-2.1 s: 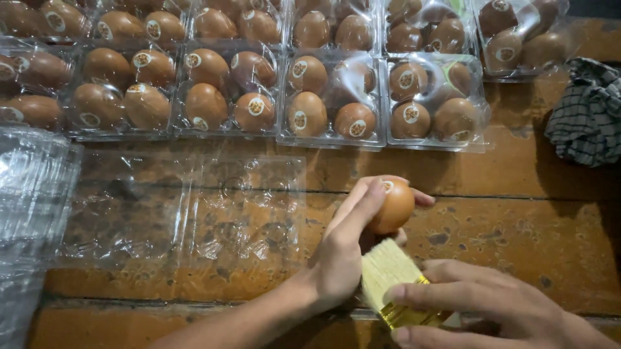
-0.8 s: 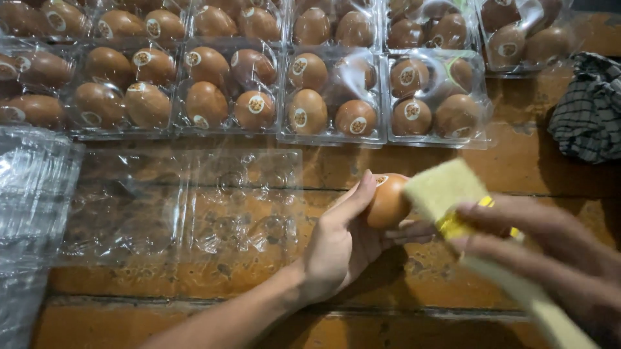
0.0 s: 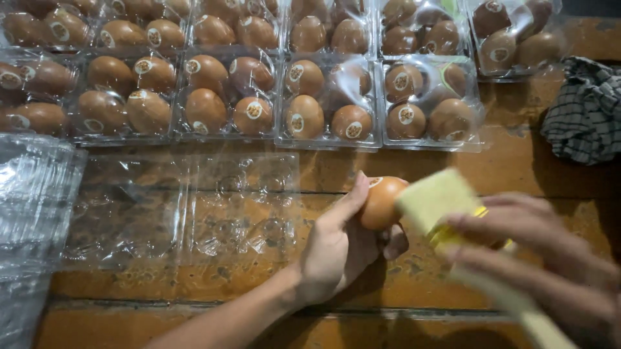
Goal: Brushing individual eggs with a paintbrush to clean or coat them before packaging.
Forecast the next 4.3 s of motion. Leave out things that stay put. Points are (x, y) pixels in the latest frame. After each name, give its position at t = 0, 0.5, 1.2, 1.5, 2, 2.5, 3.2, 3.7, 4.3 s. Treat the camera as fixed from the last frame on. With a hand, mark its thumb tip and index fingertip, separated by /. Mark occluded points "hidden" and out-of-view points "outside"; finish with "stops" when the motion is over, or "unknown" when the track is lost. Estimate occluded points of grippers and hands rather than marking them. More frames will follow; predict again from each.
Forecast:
brown egg with sticker: (384, 203) (385, 205) (386, 209) (388, 209) (388, 211) (391, 210) (394, 218) (390, 213) (389, 211)
paintbrush with gold ferrule: (466, 236) (463, 240) (474, 244) (433, 304) (467, 233) (452, 246) (469, 232) (441, 274) (451, 268)
left hand: (362, 176)/(407, 192) (370, 180)/(408, 199) (378, 181)/(405, 185) (377, 183)/(396, 188) (370, 192)/(404, 191) (378, 201)/(406, 194) (382, 203)/(406, 196) (372, 193)/(408, 197) (379, 191)/(404, 193)
right hand: (467, 312)/(443, 257) (470, 301)/(445, 255) (489, 296)/(460, 261) outside/(433, 304) (486, 300)/(457, 245) (472, 311)/(449, 257) (481, 292)/(466, 238) (449, 329)/(438, 277) (458, 327)/(441, 274)

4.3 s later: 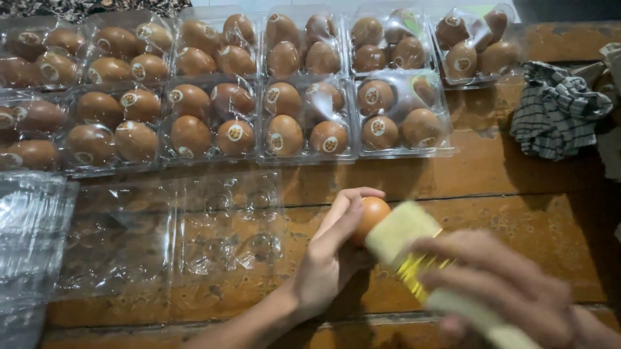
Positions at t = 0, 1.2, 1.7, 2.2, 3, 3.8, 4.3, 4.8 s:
brown egg with sticker: (370, 219) (367, 213) (365, 218) (358, 213) (362, 214) (362, 214) (369, 216) (371, 211)
paintbrush with gold ferrule: (429, 269) (421, 265) (437, 222) (406, 264) (396, 304) (400, 309) (435, 255) (430, 265)
left hand: (358, 201)/(383, 200) (359, 205)/(373, 191) (357, 202)/(380, 193) (350, 191)/(369, 194) (353, 192)/(372, 195) (369, 194)/(377, 197) (364, 188)/(397, 217) (348, 179)/(390, 208)
right hand: (438, 327)/(420, 276) (431, 311)/(416, 261) (442, 272)/(427, 236) (427, 310)/(402, 279) (426, 342)/(395, 311) (421, 348)/(397, 319) (465, 305)/(430, 277) (457, 314)/(427, 281)

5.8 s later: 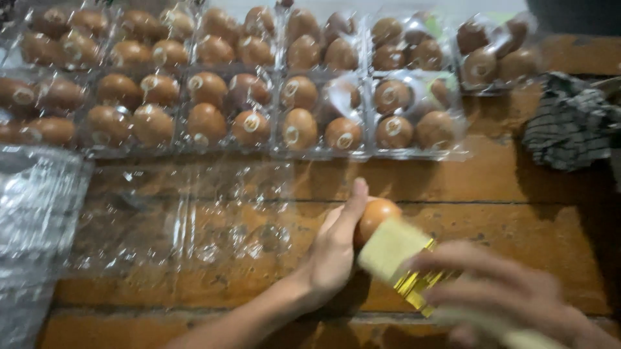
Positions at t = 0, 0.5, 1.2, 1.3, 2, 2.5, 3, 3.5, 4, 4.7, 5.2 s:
brown egg with sticker: (377, 220) (367, 226) (369, 234) (370, 233) (365, 223) (359, 218) (368, 215) (369, 217) (370, 217) (365, 218) (371, 225)
paintbrush with gold ferrule: (427, 278) (491, 283) (442, 283) (442, 283) (449, 271) (446, 252) (435, 259) (408, 288) (435, 266) (439, 253) (447, 239)
left hand: (357, 177)/(388, 230) (354, 185)/(385, 214) (370, 200)/(388, 222) (371, 200)/(388, 223) (363, 214)/(384, 209) (350, 203)/(380, 204) (358, 196)/(394, 216) (351, 188)/(388, 201) (363, 200)/(388, 206) (356, 194)/(387, 205) (364, 200)/(389, 213)
right hand: (448, 324)/(423, 293) (487, 306)/(460, 281) (432, 312)/(421, 305) (432, 310)/(422, 305) (468, 317)/(448, 287) (457, 308)/(438, 276) (455, 308)/(434, 273) (427, 330)/(417, 300) (453, 312)/(432, 279) (457, 291)/(435, 263) (461, 273)/(447, 244)

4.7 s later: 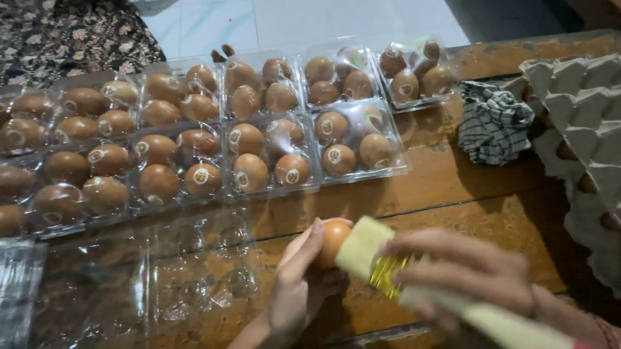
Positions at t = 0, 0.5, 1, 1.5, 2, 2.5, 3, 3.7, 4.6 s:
paintbrush with gold ferrule: (393, 270) (400, 255) (375, 310) (378, 304) (437, 252) (467, 243) (417, 283) (380, 308) (381, 297)
left hand: (319, 222)/(352, 227) (326, 227)/(353, 235) (317, 220)/(347, 228) (321, 224)/(352, 232) (323, 226)/(354, 236) (323, 227)/(351, 238) (323, 228)/(351, 235) (327, 235)/(355, 234) (318, 225)/(346, 227)
right hand: (412, 306)/(393, 280) (416, 286)/(402, 259) (402, 340)/(383, 303) (410, 323)/(382, 298) (470, 280)/(450, 238) (488, 226)/(458, 213) (438, 328)/(408, 294) (414, 342)/(387, 312) (403, 323)/(383, 298)

